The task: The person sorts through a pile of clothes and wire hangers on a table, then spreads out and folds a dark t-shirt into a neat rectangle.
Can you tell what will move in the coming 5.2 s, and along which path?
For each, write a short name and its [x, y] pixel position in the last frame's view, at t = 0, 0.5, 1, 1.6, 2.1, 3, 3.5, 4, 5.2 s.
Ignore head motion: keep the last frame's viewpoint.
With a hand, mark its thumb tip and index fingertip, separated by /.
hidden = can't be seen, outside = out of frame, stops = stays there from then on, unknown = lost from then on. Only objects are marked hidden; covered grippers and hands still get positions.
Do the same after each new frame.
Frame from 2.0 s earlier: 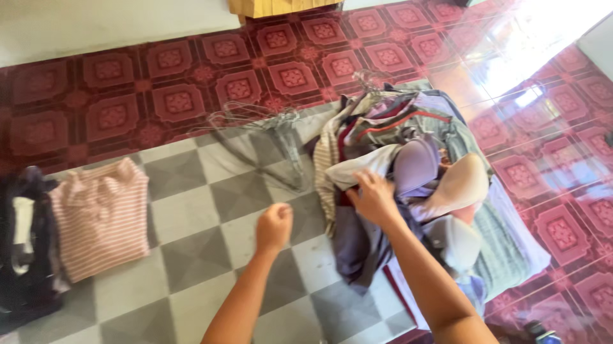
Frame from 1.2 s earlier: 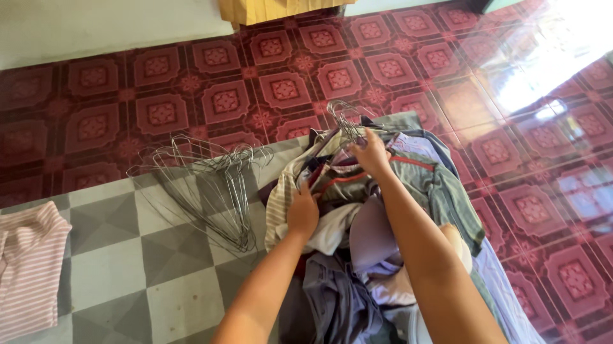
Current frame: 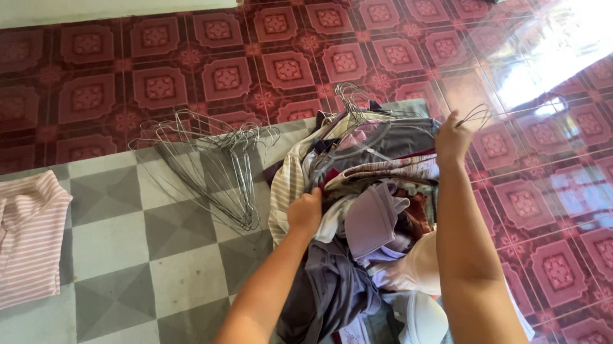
thin wire hanger: [402, 143] [369, 68] [203, 151] [223, 170] [226, 172] hidden hidden hidden hidden
pair of wire hangers: hidden hidden hidden hidden hidden hidden [366, 134] [377, 138] [427, 140]
pink underwear: [356, 137] [356, 137] [356, 137] [356, 137] [356, 137] [356, 137] [356, 137] [356, 137] [403, 136]
left hand: [315, 199]/[314, 197] [314, 203]/[316, 195] [201, 233]/[184, 221] [212, 195]/[195, 199] [227, 188]/[199, 185] [244, 186]/[223, 171] [328, 194]/[302, 170] [324, 195]/[304, 164] [315, 192]/[318, 190]
right hand: [456, 111]/[441, 133] [379, 40]/[381, 58] [215, 118]/[220, 136] [232, 166]/[243, 159] [245, 157]/[253, 158] [264, 180]/[271, 188] [361, 130]/[370, 113] [370, 118]/[376, 119] [489, 86]/[481, 102]

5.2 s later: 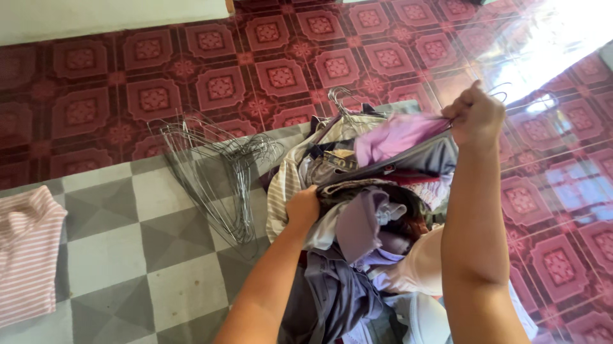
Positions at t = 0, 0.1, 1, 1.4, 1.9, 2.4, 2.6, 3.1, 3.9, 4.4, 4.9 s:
pair of wire hangers: [421, 139] [418, 124] [374, 162] [410, 152] [481, 130] [313, 187] [260, 196] [215, 183] hidden hidden hidden
pink underwear: [397, 137] [399, 127] [355, 167] [341, 172] [321, 161] [283, 185] [283, 185] [283, 185] [298, 164] [388, 229] [381, 263]
purple bra: [366, 227] [366, 227] [366, 227] [366, 227] [366, 227] [366, 227] [366, 227] [366, 227] [366, 227] [385, 283] [417, 246]
small white garment: [323, 229] [323, 229] [323, 229] [323, 229] [323, 229] [323, 229] [323, 229] [323, 229] [323, 229] [323, 229] [352, 240]
left hand: [312, 195]/[315, 193] [310, 194]/[312, 192] [309, 172]/[309, 168] [260, 176]/[265, 168] [319, 186]/[303, 163] [301, 263]/[285, 221] [242, 253]/[241, 258] [127, 184]/[132, 188] [214, 202]/[209, 188] [305, 256]/[303, 223] [368, 317]/[361, 286]
right hand: [481, 83]/[473, 99] [497, 79]/[492, 96] [433, 98]/[434, 121] [466, 107]/[474, 120] [578, 89]/[563, 108] [316, 140]/[331, 142] [247, 161]/[261, 158] [239, 183]/[240, 178] [285, 176]/[296, 160] [412, 255]/[407, 251] [382, 290]/[385, 291]

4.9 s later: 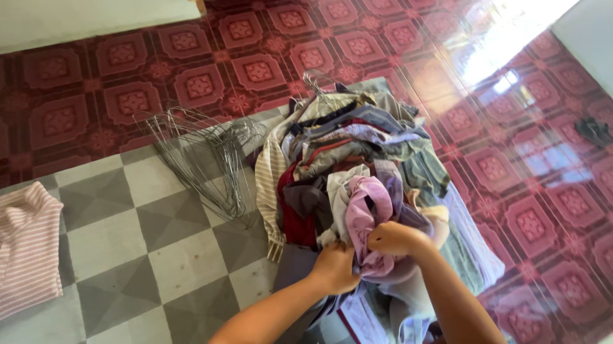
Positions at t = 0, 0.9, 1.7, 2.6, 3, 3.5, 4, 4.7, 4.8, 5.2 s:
small bunch of wire hangers: hidden [340, 115] [346, 112] [400, 25] [204, 60] [216, 155] [209, 156] hidden hidden hidden
small white garment: [340, 201] [334, 218] stops
left hand: [362, 272]/[353, 246] [320, 213]/[321, 203] [302, 156]/[297, 141] [301, 166]/[304, 166] [259, 183]/[260, 178] [221, 201]/[221, 196] [246, 191]/[246, 188] [342, 177]/[334, 181] [333, 175]/[327, 184] [284, 174]/[287, 183]
right hand: [373, 250]/[376, 251] [335, 121]/[339, 102] [354, 87]/[358, 94] outside/[443, 7] [273, 52]/[272, 75] [237, 121]/[236, 129] [287, 157]/[290, 150] [343, 174]/[339, 164] [342, 176]/[344, 157] [351, 231]/[348, 219]

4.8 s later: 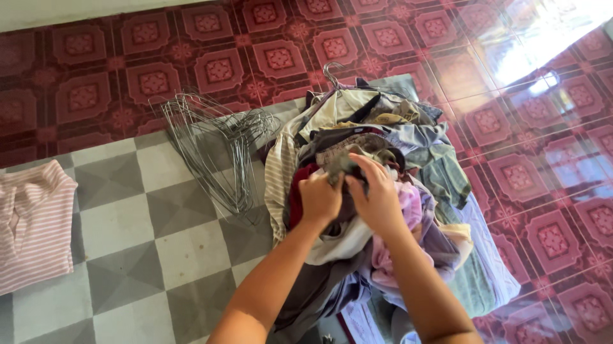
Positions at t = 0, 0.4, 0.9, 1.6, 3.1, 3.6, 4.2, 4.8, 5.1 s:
dark olive t-shirt with red neck trim: [443, 180] [443, 180] [443, 180] [443, 180] [429, 176] [338, 183] [267, 294] outside outside
pink underwear: [402, 225] [402, 225] [402, 225] [388, 231] [421, 229] stops
small dark gray garment: [326, 209] [326, 209] [326, 220] [178, 200] [341, 245] [371, 274] stops
pale gray-blue bra: hidden hidden [427, 316] [427, 316] [427, 316] [427, 316] [427, 316] [427, 316] [321, 322]
left hand: [342, 175]/[336, 183] [293, 169]/[296, 178] [320, 202]/[319, 199] [122, 171]/[142, 164] [303, 187]/[307, 173] [290, 155]/[296, 159] [113, 247]/[126, 261] outside [183, 312]/[177, 291]
right hand: [351, 179]/[355, 159] [355, 235]/[353, 222] [342, 243]/[341, 226] [354, 232]/[356, 226] [377, 252]/[368, 224] [370, 244]/[358, 225] [372, 216]/[374, 200] [372, 215]/[366, 198] [328, 273]/[317, 239]

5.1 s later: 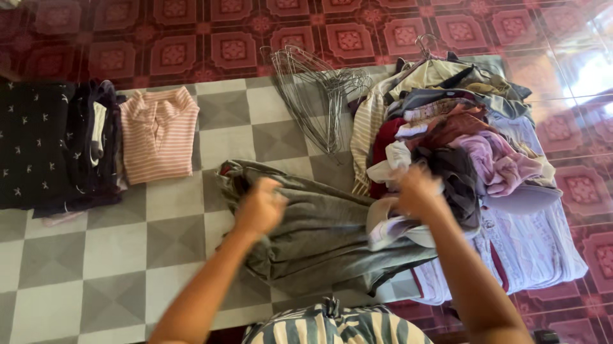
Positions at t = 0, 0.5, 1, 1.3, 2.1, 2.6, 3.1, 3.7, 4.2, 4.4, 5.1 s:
dark olive t-shirt with red neck trim: [316, 234] [318, 223] [260, 215] [251, 214] [267, 232] [266, 227] [273, 240] [275, 218] [273, 222] [288, 229] [304, 244]
pale gray-blue bra: [397, 225] [436, 200] [441, 204] stops
left hand: [287, 201]/[281, 187] [314, 248]/[316, 246] [227, 220]/[221, 206] [278, 267]/[265, 236] [281, 231]/[286, 232] [325, 246]/[322, 233] [324, 256]/[330, 234] [280, 231]/[288, 223] [287, 227]/[279, 213] [265, 208]/[262, 206] [266, 204]/[258, 191]
right hand: [394, 204]/[388, 175] [437, 186]/[457, 177] [303, 253]/[305, 239] [299, 239]/[298, 235] [325, 251]/[325, 249] [333, 228]/[327, 238] [343, 226]/[334, 232] [355, 231]/[358, 213] [319, 215]/[309, 211] [319, 239]/[313, 212] [324, 235]/[317, 208]

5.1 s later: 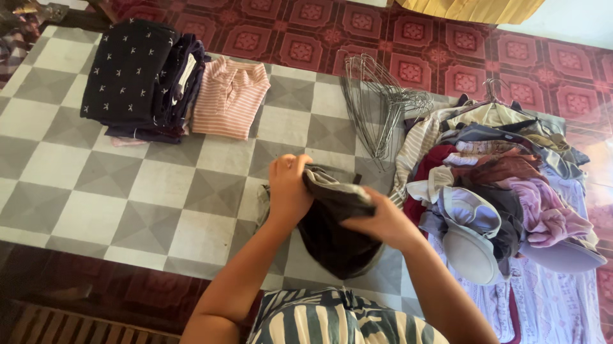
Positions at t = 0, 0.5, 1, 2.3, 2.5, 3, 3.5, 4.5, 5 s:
dark olive t-shirt with red neck trim: [335, 220] [333, 197] [336, 208] [341, 210] [341, 214] [341, 212] [341, 222] [348, 206] [346, 190]
left hand: [312, 176]/[310, 162] [277, 171]/[285, 164] [293, 198]/[298, 178] [328, 179]/[330, 174] [332, 199]/[338, 186] [324, 188]/[330, 184] [329, 201]/[345, 190] [258, 150]/[261, 154] [250, 135]/[233, 122]
right hand: [353, 220]/[353, 196] [380, 210]/[378, 200] [382, 204]/[372, 187] [347, 211]/[348, 190] [360, 197]/[365, 187] [362, 211]/[355, 190] [386, 215]/[362, 194] [406, 203]/[397, 191] [401, 176]/[407, 163]

